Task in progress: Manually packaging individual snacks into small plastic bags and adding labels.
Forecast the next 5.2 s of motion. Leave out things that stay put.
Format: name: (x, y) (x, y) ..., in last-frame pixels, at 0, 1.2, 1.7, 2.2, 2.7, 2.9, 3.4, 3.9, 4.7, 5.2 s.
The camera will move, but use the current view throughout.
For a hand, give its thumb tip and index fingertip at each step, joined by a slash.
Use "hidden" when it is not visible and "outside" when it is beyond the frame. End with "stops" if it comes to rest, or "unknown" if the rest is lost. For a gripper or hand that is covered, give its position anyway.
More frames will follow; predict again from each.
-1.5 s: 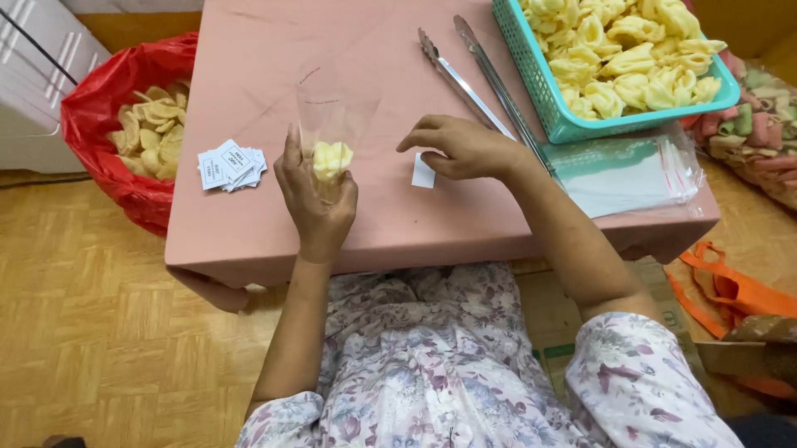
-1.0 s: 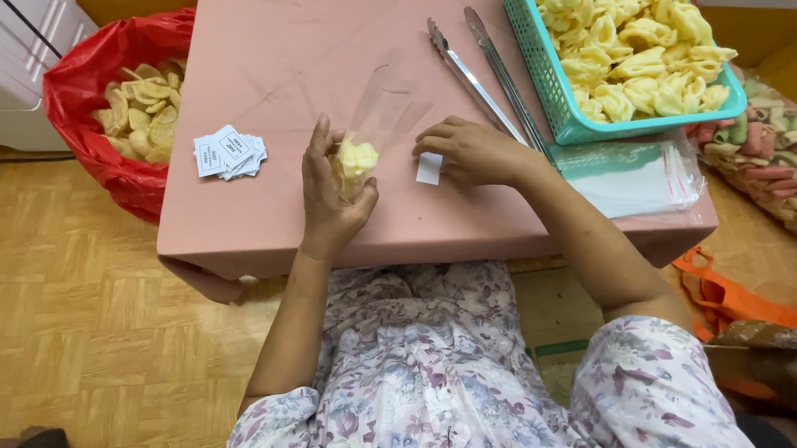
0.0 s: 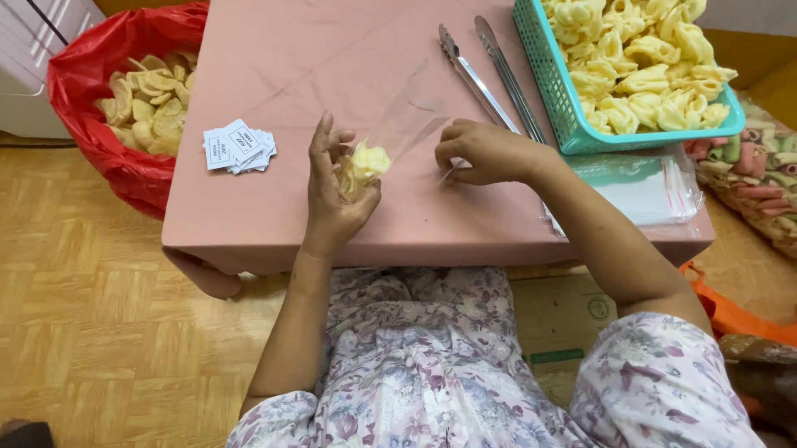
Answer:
clear bag filled with yellow snack: (370, 157) (386, 191) (378, 189) (355, 209) (361, 211) (365, 213) (370, 220) (376, 216) (390, 216) (398, 221)
small white paper label: (451, 171) (390, 166) (378, 162) (345, 189) (359, 188) (363, 182) (375, 198) (376, 199) (379, 194) (397, 188)
left hand: (375, 180)/(324, 114) (386, 209)/(381, 161) (392, 218)/(380, 143) (356, 182)/(375, 142) (345, 186)/(367, 134) (354, 190)/(359, 130) (356, 184)/(378, 141) (389, 241)/(365, 156) (398, 242)/(393, 163) (394, 207)/(399, 170)
right hand: (455, 178)/(449, 168) (398, 161)/(397, 169) (389, 142)/(389, 145) (371, 200)/(375, 184) (373, 221)/(381, 193) (382, 221)/(381, 179) (389, 213)/(390, 197) (399, 206)/(413, 201) (415, 206)/(414, 206) (411, 216)/(438, 205)

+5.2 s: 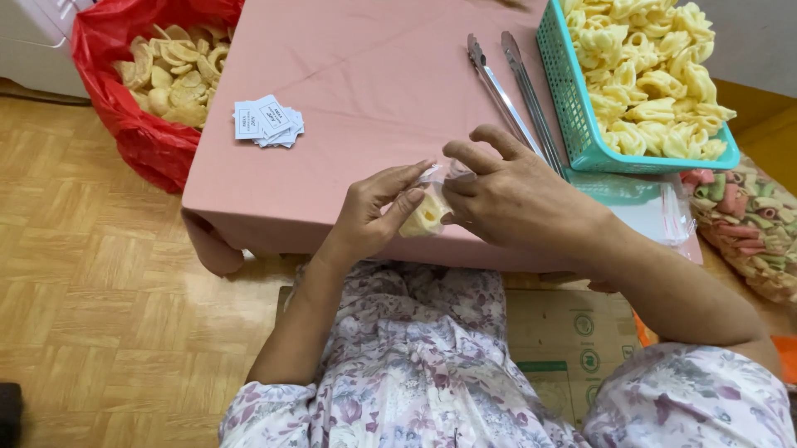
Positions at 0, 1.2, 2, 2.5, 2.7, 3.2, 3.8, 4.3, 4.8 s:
clear bag filled with yellow snack: (426, 209) (430, 208) (429, 211) (428, 207) (424, 201) (404, 182) (403, 185) (397, 199) (406, 199)
small white paper label: (432, 175) (441, 189) (432, 192) (425, 189) (422, 188) (417, 186) (424, 188) (419, 201) (427, 202)
left hand: (422, 195)/(431, 161) (430, 225)/(425, 162) (433, 233)/(426, 169) (434, 235)/(429, 176) (432, 221)/(416, 163) (407, 190)/(392, 163) (417, 202)/(409, 177) (423, 228)/(440, 214) (431, 221)/(402, 199)
right hand: (441, 205)/(466, 198) (456, 227)/(467, 204) (450, 231)/(446, 202) (458, 217)/(453, 202) (478, 237)/(452, 187) (495, 218)/(482, 176) (464, 209)/(436, 182) (452, 215)/(427, 186) (457, 194)/(437, 193)

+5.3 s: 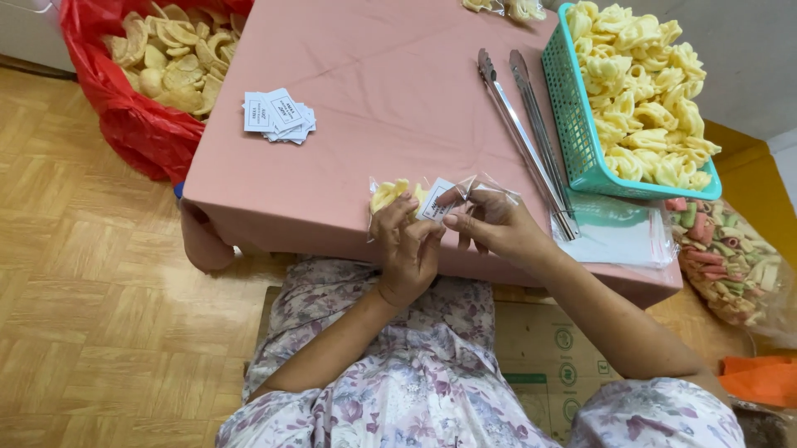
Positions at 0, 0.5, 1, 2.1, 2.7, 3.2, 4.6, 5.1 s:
clear bag filled with yellow snack: (416, 200) (414, 199) (413, 200) (411, 197) (411, 203) (412, 203) (427, 211) (425, 215)
left hand: (443, 227)/(437, 227) (439, 224)/(432, 231) (448, 230)/(446, 233) (427, 221)/(412, 176) (406, 183)/(410, 156) (436, 154)/(440, 152) (461, 157)/(466, 153) (458, 163)/(465, 156)
right hand: (443, 219)/(438, 203) (472, 213)/(458, 191) (465, 209)/(450, 199) (448, 203)/(442, 185) (448, 186)/(435, 178) (454, 189)/(455, 171) (450, 210)/(458, 204) (445, 208)/(436, 200)

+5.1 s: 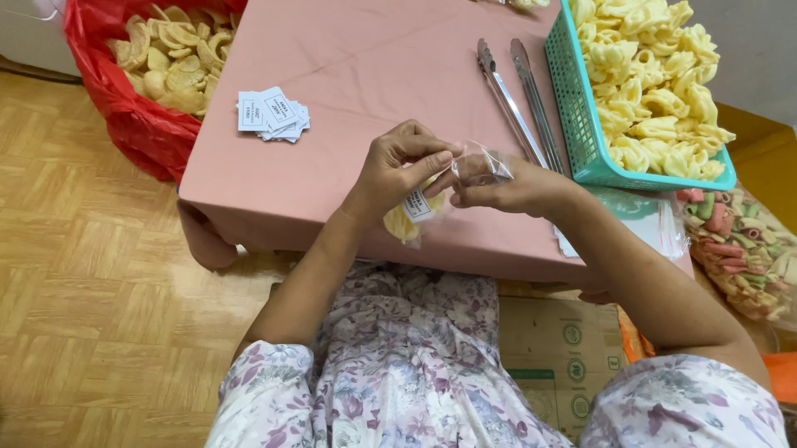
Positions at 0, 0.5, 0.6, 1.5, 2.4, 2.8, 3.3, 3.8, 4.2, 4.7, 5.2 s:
clear bag filled with yellow snack: (417, 209) (410, 214) (409, 215) (416, 185) (405, 172) (407, 176) (402, 169) (400, 175) (401, 173) (400, 178) (408, 195)
small white paper label: (417, 205) (407, 212) (407, 216) (409, 180) (413, 163) (422, 176) (418, 158) (410, 163) (412, 168) (408, 176) (412, 205)
left hand: (448, 155)/(455, 148) (436, 160)/(434, 150) (438, 164)/(437, 152) (402, 190)/(405, 169) (404, 170)/(392, 157) (406, 177)/(404, 162) (393, 163)/(395, 150) (399, 175)/(397, 155) (404, 185)/(395, 161) (407, 188)/(398, 165) (426, 191)/(423, 168)
right hand: (438, 202)/(429, 194) (430, 214)/(428, 203) (427, 217)/(421, 208) (498, 191)/(454, 156) (442, 169)/(420, 167) (432, 165)/(432, 180) (436, 158)/(435, 139) (420, 160)/(422, 152) (407, 165)/(423, 155) (402, 179)/(421, 162) (427, 172)/(432, 157)

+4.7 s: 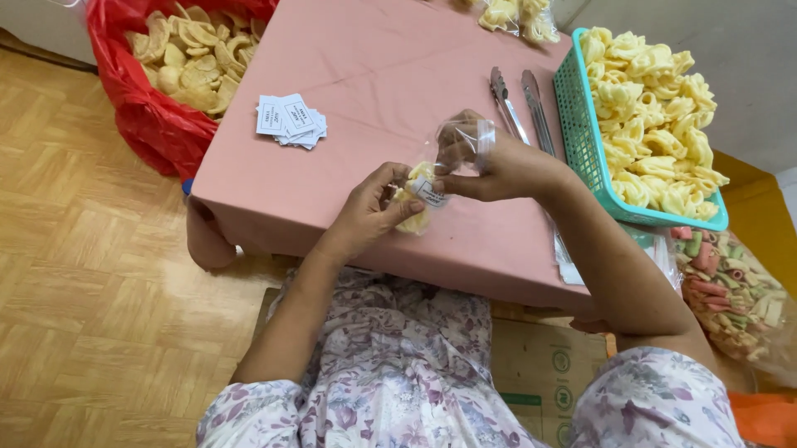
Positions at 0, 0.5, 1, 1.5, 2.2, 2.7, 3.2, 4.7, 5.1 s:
clear bag filled with yellow snack: (420, 193) (435, 212) (468, 202) (496, 225) (488, 209) (473, 214) (473, 133) outside hidden
small white paper label: (428, 192) (431, 220) (445, 215) hidden hidden hidden (444, 145) outside hidden
left hand: (425, 203)/(417, 180) (446, 207)/(444, 185) (464, 192)/(456, 165) (443, 240)/(460, 236) (433, 223)/(433, 225) (432, 239)/(456, 193) (443, 153)/(450, 139) (448, 170)/(463, 110) (440, 169)/(469, 139)
right hand: (424, 194)/(444, 179) (450, 190)/(455, 175) (465, 176)/(460, 153) (473, 257)/(468, 250) (474, 211)/(464, 225) (456, 196)/(453, 191) (458, 175)/(470, 121) outside (727, 166)/(733, 176)

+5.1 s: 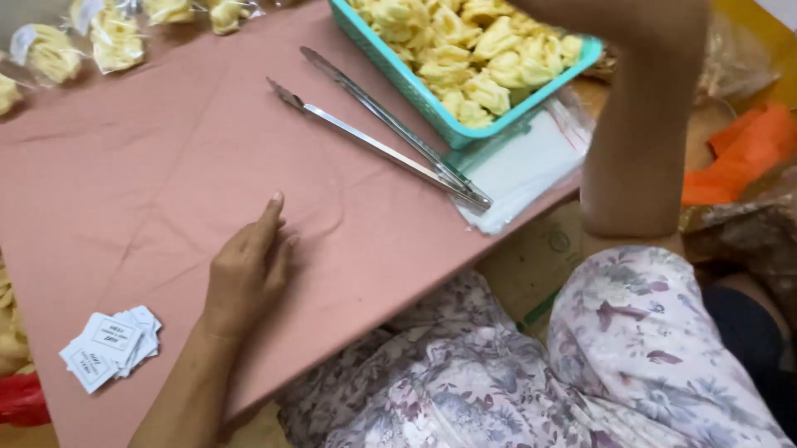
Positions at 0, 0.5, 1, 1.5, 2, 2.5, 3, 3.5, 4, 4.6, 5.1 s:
empty clear plastic bag: hidden (508, 161) (494, 224) (385, 290) (382, 304) (344, 357) (262, 358) (271, 344) (282, 338) (336, 307) (341, 341)
metal tongs: (386, 134) (386, 134) (386, 134) (386, 134) (386, 134) (386, 134) (364, 119) (497, 53) outside (527, 159) (488, 178)
curly yellow snack piece: hidden hidden hidden hidden hidden hidden hidden hidden outside (367, 145) (333, 195)
left hand: (289, 241)/(282, 199) (437, 283)/(440, 253) (445, 286)/(421, 193) (350, 261)/(352, 218) (379, 294)/(365, 251) (377, 374)/(337, 283) (291, 384)/(232, 307) (302, 376)/(238, 290) (314, 375)/(250, 293) (365, 361)/(346, 251) (365, 407)/(370, 283)
right hand: (540, 18)/(555, 18) (541, 130)/(545, 131) (508, 260)/(518, 237) (409, 309)/(391, 283) (358, 295)/(357, 275) (386, 372)/(356, 365) (371, 154)/(382, 103) unknown

